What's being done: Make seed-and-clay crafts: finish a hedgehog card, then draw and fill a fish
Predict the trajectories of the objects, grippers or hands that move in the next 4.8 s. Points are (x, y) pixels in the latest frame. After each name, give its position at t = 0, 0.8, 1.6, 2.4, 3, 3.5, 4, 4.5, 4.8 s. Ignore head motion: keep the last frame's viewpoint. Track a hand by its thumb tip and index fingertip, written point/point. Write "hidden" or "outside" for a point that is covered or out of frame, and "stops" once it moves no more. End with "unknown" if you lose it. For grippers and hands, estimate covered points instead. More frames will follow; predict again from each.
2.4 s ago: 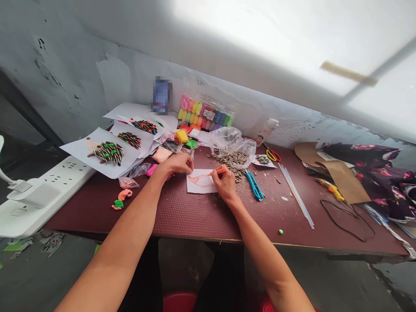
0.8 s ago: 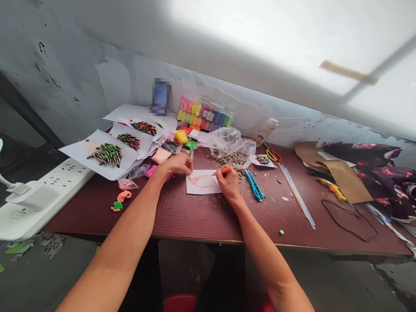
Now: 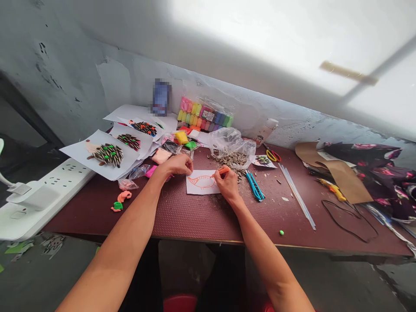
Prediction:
orange marker pen: (222, 172) (222, 172) (222, 172) (222, 172) (225, 175) (224, 175) (223, 176) (224, 175) (214, 177)
right hand: (216, 171)/(217, 177) (218, 171)/(218, 177) (218, 171)/(220, 177) (219, 171)/(220, 177) (222, 173)/(222, 179) (220, 173)/(220, 179) (220, 174)/(219, 180) (220, 174)/(219, 180) (209, 175)/(208, 181)

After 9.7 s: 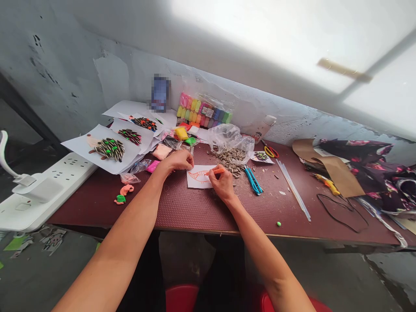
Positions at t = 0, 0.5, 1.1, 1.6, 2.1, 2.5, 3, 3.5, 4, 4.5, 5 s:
right hand: (210, 170)/(212, 176) (214, 169)/(215, 175) (212, 169)/(214, 176) (212, 170)/(213, 176) (214, 169)/(215, 175) (214, 169)/(216, 175) (214, 169)/(216, 176) (218, 169)/(219, 174) (216, 169)/(217, 175) (216, 169)/(217, 175) (220, 168)/(220, 174)

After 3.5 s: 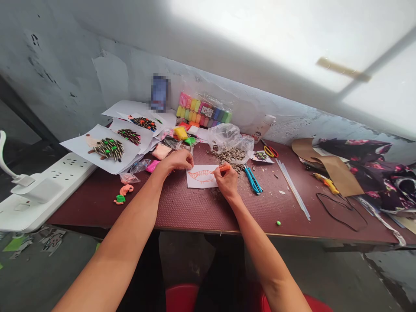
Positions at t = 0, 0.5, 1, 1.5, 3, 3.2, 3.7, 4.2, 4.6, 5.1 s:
orange marker pen: (221, 170) (220, 170) (220, 170) (223, 170) (222, 170) (222, 170) (222, 171) (212, 173) stops
right hand: (218, 168)/(218, 173) (216, 169)/(217, 174) (216, 169)/(217, 175) (219, 168)/(220, 173) (219, 168)/(220, 174) (218, 169)/(220, 174) (219, 169)/(220, 175) (206, 171)/(206, 178) stops

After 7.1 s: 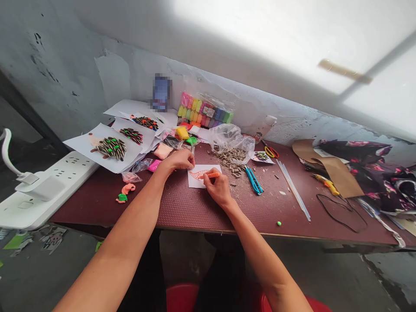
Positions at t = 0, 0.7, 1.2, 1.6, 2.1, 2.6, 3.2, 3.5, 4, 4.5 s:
right hand: (204, 174)/(203, 180) (210, 171)/(209, 177) (208, 171)/(207, 177) (207, 171)/(206, 177) (207, 172)/(205, 178) (207, 172)/(204, 177) (206, 173)/(204, 179) (206, 173)/(203, 179) (206, 174)/(204, 181) (213, 171)/(213, 176)

